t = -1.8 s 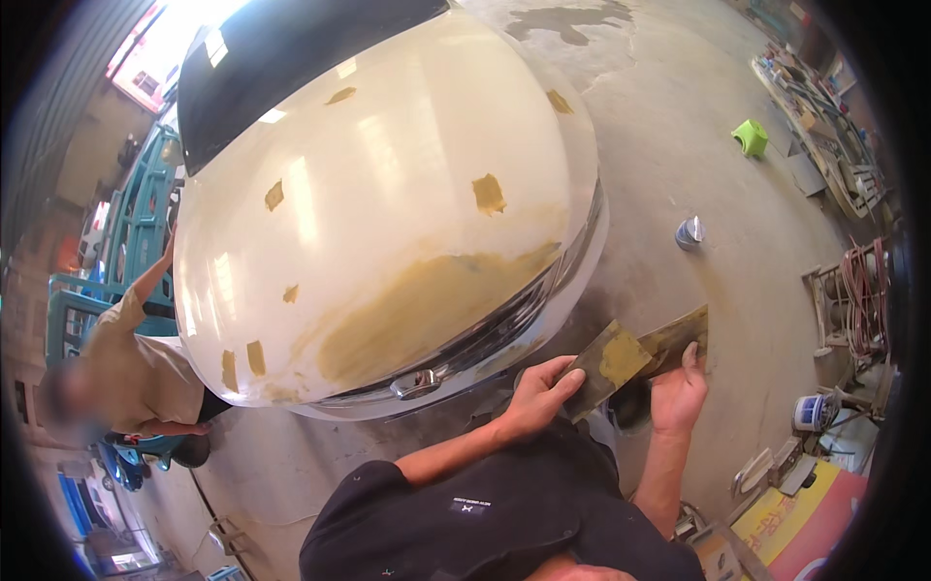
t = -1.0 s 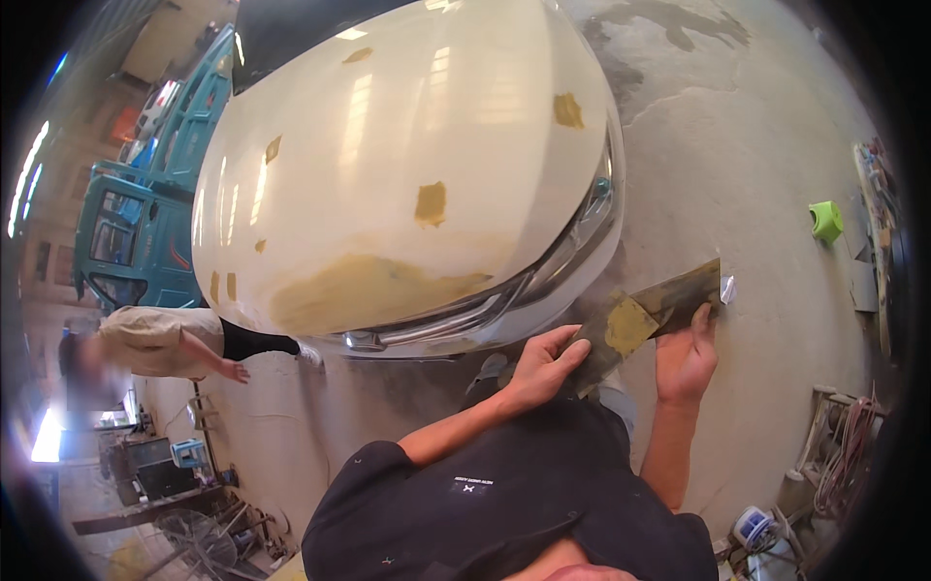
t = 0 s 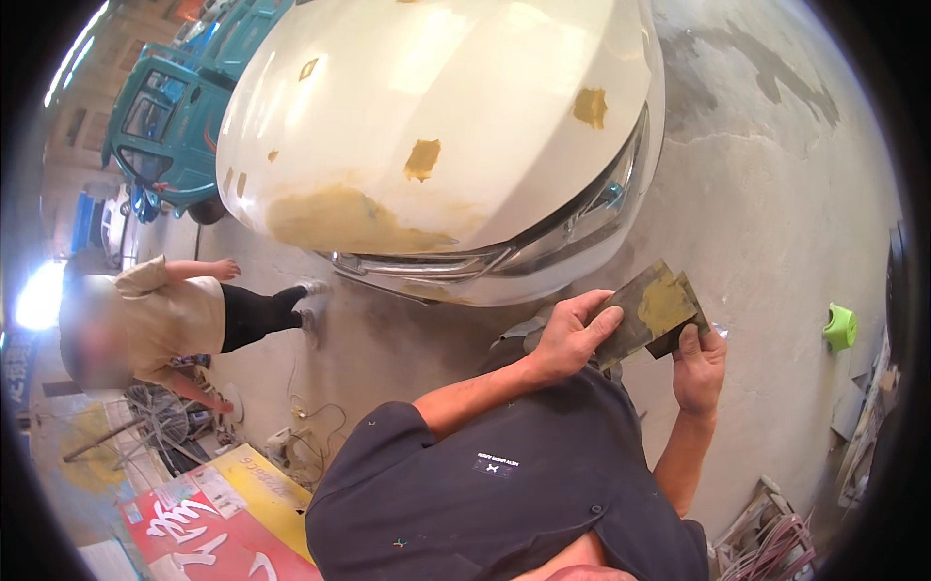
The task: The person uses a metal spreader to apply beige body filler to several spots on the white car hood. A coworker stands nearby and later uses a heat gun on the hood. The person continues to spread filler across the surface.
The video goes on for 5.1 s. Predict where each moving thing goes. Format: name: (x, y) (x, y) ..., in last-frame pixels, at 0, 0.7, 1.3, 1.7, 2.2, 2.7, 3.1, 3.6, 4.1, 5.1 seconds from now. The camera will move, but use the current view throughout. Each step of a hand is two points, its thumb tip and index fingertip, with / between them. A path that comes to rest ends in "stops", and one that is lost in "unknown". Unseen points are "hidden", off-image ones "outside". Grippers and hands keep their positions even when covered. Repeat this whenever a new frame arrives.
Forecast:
metal spreader with filler blob: (643, 311) (635, 248) (679, 237) (674, 221) (669, 218) (683, 225) (619, 224) (411, 288) (423, 291) (473, 263)
filler-smeared metal spreader: (684, 320) (634, 325) (679, 304) (676, 288) (671, 283) (682, 289) (641, 287) (548, 251) (475, 176) (493, 244)
left hand: (618, 314)/(626, 303) (606, 272)/(617, 249) (497, 273)/(462, 246) (482, 264)/(453, 239) (486, 254)/(456, 230) (485, 236)/(453, 210) (539, 247)/(538, 225) (394, 299)/(415, 313) (399, 300)/(420, 308) (446, 257)/(470, 257)
right hand: (689, 329)/(679, 301) (637, 289)/(631, 279) (681, 262)/(676, 265) (682, 244)/(673, 248) (676, 243)/(670, 246) (688, 250)/(682, 252) (636, 251)/(635, 255) (532, 235)/(530, 225) (452, 196)/(432, 183) (501, 241)/(480, 225)

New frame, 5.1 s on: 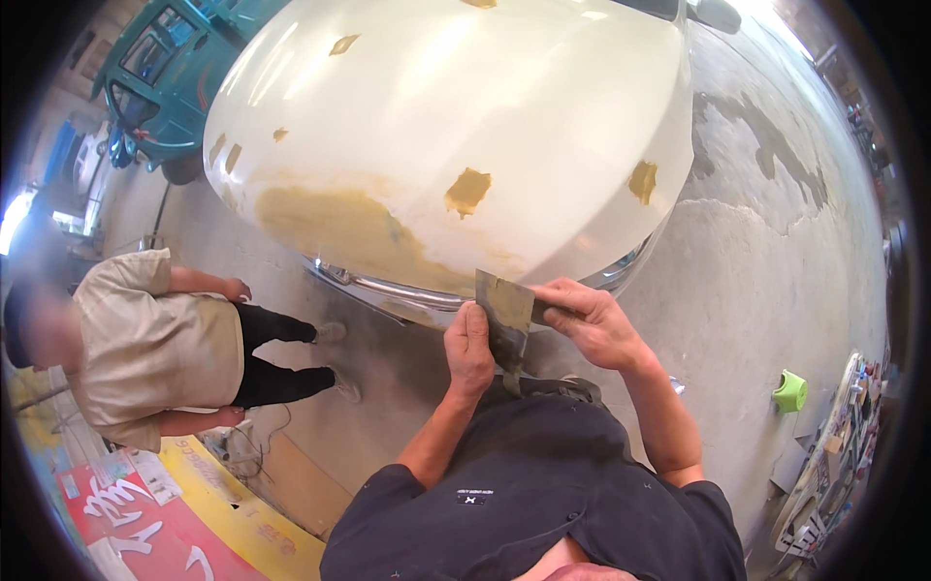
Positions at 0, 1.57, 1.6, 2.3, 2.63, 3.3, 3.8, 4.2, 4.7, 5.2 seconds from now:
metal spreader with filler blob: (505, 318) (666, 359) (668, 362) (669, 358) (659, 324) (597, 243) (580, 235) stops
filler-smeared metal spreader: (540, 309) (676, 379) (678, 382) (681, 381) (668, 356) (597, 277) (584, 264) (585, 266) (592, 266) (584, 266)
left hand: (478, 307)/(500, 310) (671, 374)/(667, 352) (672, 376)/(668, 354) (669, 391)/(662, 370) (616, 362)/(617, 371) (375, 137)/(366, 128) (359, 54)/(346, 58) stops
right hand: (549, 309)/(530, 286) (693, 363)/(684, 356) (694, 364)/(686, 358) (700, 361)/(690, 348) (686, 335)/(676, 322) (621, 260)/(609, 243) (609, 251)/(600, 231) stops

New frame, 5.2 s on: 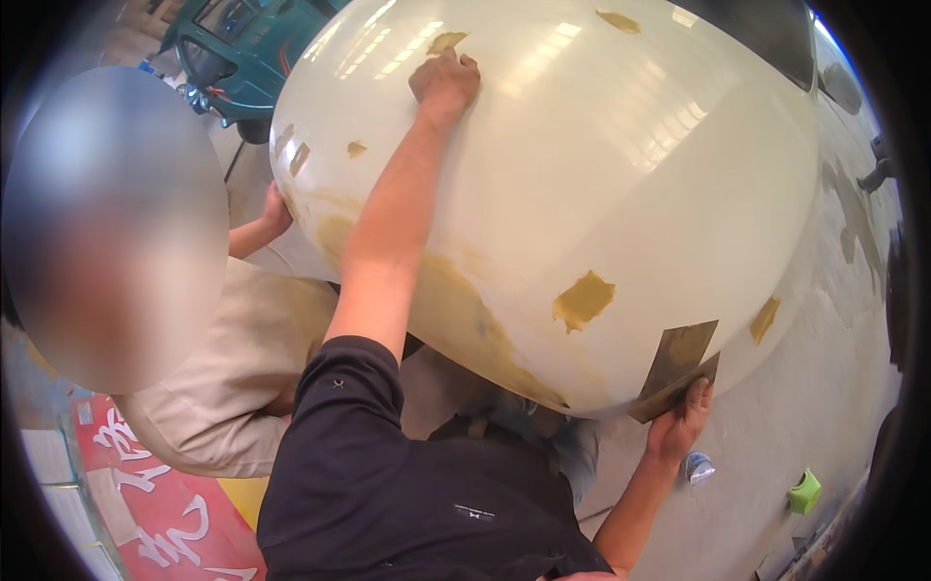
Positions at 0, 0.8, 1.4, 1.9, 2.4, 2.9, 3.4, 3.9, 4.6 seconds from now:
metal spreader with filler blob: (678, 357) (675, 357) (667, 353) (662, 346) (673, 346) (697, 348) (735, 336) (748, 328) (729, 355)
filler-smeared metal spreader: (673, 391) (672, 391) (669, 388) (666, 385) (673, 385) (691, 384) (718, 376) (727, 378) (714, 392)
left hand: (467, 57)/(452, 61) (465, 56)/(450, 60) (464, 60)/(452, 57) (464, 60)/(436, 50) (470, 61)/(438, 53) (478, 73)/(463, 62) (480, 98)/(471, 77) (482, 116)/(469, 92) (494, 60)/(470, 44)
right hand: (706, 386)/(702, 361) (703, 391)/(701, 364) (698, 390)/(701, 364) (694, 382)/(695, 359) (701, 383)/(700, 358) (715, 379)/(713, 352) (739, 370)/(730, 342) (747, 360)/(737, 347) (736, 373)/(724, 350)

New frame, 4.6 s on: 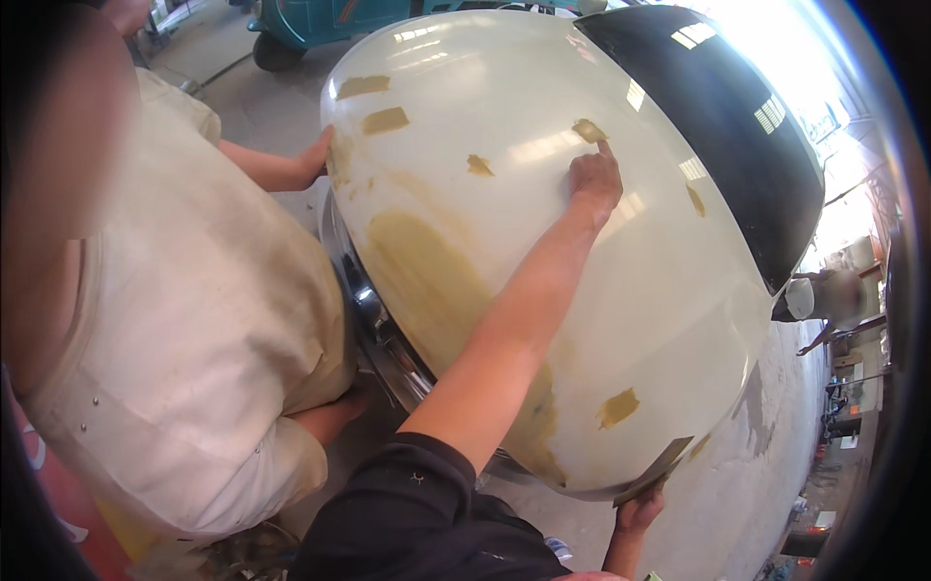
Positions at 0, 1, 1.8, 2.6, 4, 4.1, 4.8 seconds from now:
metal spreader with filler blob: (662, 463) (643, 462) (629, 435) (635, 451) (618, 446) (605, 455) (582, 502)
filler-smeared metal spreader: (644, 488) (632, 484) (623, 461) (627, 472) (620, 473) (614, 481) (614, 507)
left hand: (606, 169)/(594, 140) (610, 159)/(602, 154) (530, 366)/(535, 338) (450, 200)/(431, 165) (531, 481)/(531, 450) (562, 495)/(563, 465) (584, 514)/(581, 509)
right hand: (666, 477)/(658, 459) (656, 479)/(653, 458) (647, 458)/(642, 439) (649, 471)/(649, 450) (639, 466)/(636, 451) (634, 472)/(630, 458) (633, 492)/(626, 482)

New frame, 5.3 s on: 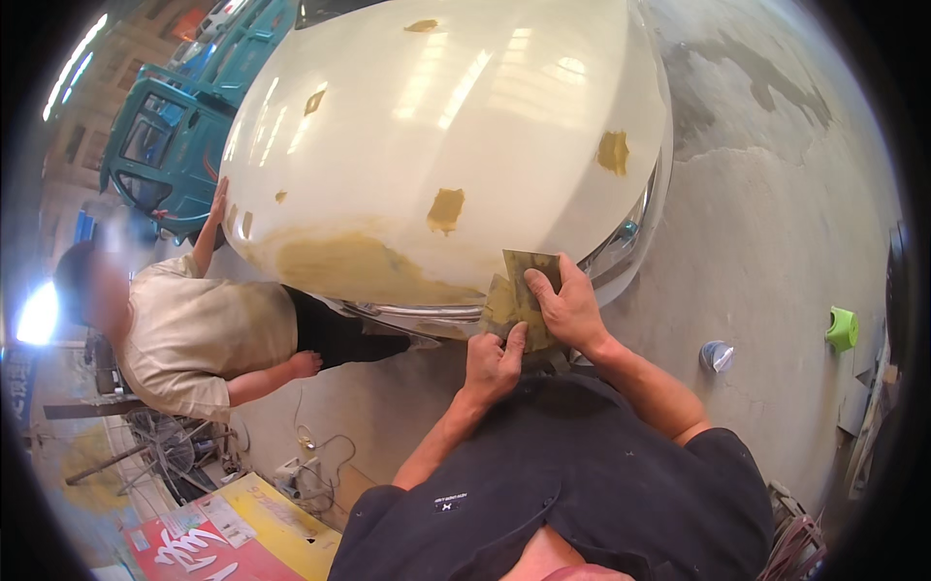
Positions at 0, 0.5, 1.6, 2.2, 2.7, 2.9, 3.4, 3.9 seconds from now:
metal spreader with filler blob: (503, 311) (514, 315) (584, 302) (726, 310) (729, 284) (736, 239) (765, 255) (790, 269)
filler-smeared metal spreader: (534, 295) (534, 304) (635, 300) (738, 337) (754, 326) (765, 288) (800, 243) (800, 259)
left hand: (525, 325)/(515, 351) (530, 330)/(524, 340) (583, 305)/(569, 308) (722, 314)/(719, 305) (734, 271)/(735, 260) (739, 223)/(752, 240) (782, 246)/(782, 240) (794, 266)/(787, 259)
right hand: (531, 271)/(537, 266) (529, 288)/(540, 280) (653, 275)/(641, 269) (735, 350)/(743, 339) (764, 322)/(760, 320) (777, 286)/(769, 286) (799, 247)/(801, 234) (804, 243)/(799, 238)

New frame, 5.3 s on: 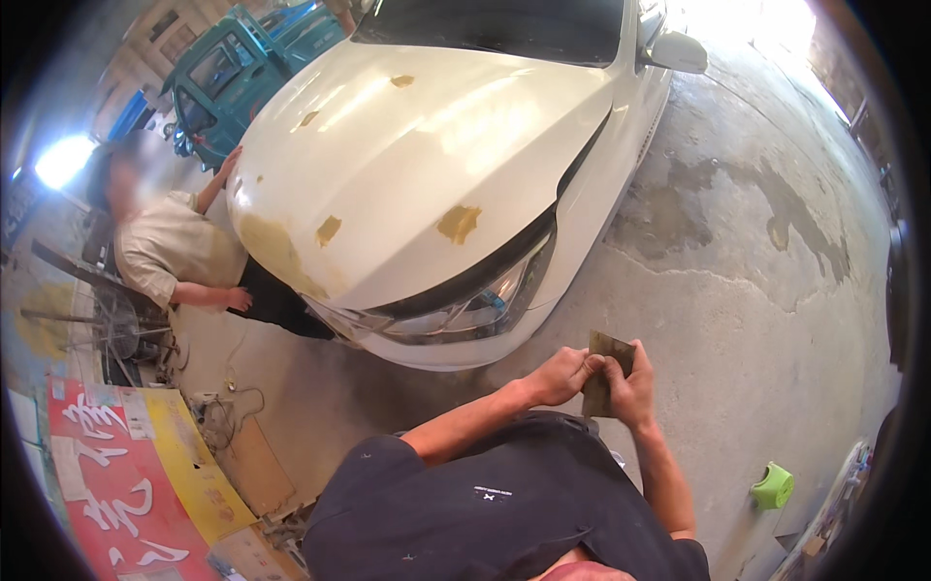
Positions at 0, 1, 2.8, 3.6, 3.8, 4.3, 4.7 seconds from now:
metal spreader with filler blob: hidden (607, 347) (624, 350) (683, 384) (693, 391) (719, 379) (736, 393)
filler-smeared metal spreader: (607, 375) (652, 359) (655, 355) (708, 385) (712, 390) (745, 396) (747, 417)
left hand: (603, 361)/(597, 368) (599, 340)/(600, 342) (628, 311)/(654, 316) (696, 350)/(703, 361) (710, 358)/(708, 370) (736, 350)/(728, 380) (758, 375)/(739, 404)
right hand: (618, 349)/(623, 349) (659, 340)/(659, 338) (641, 347)/(644, 336) (704, 380)/(707, 374) (708, 384)/(712, 377) (739, 386)/(739, 384) (747, 403)/(749, 401)

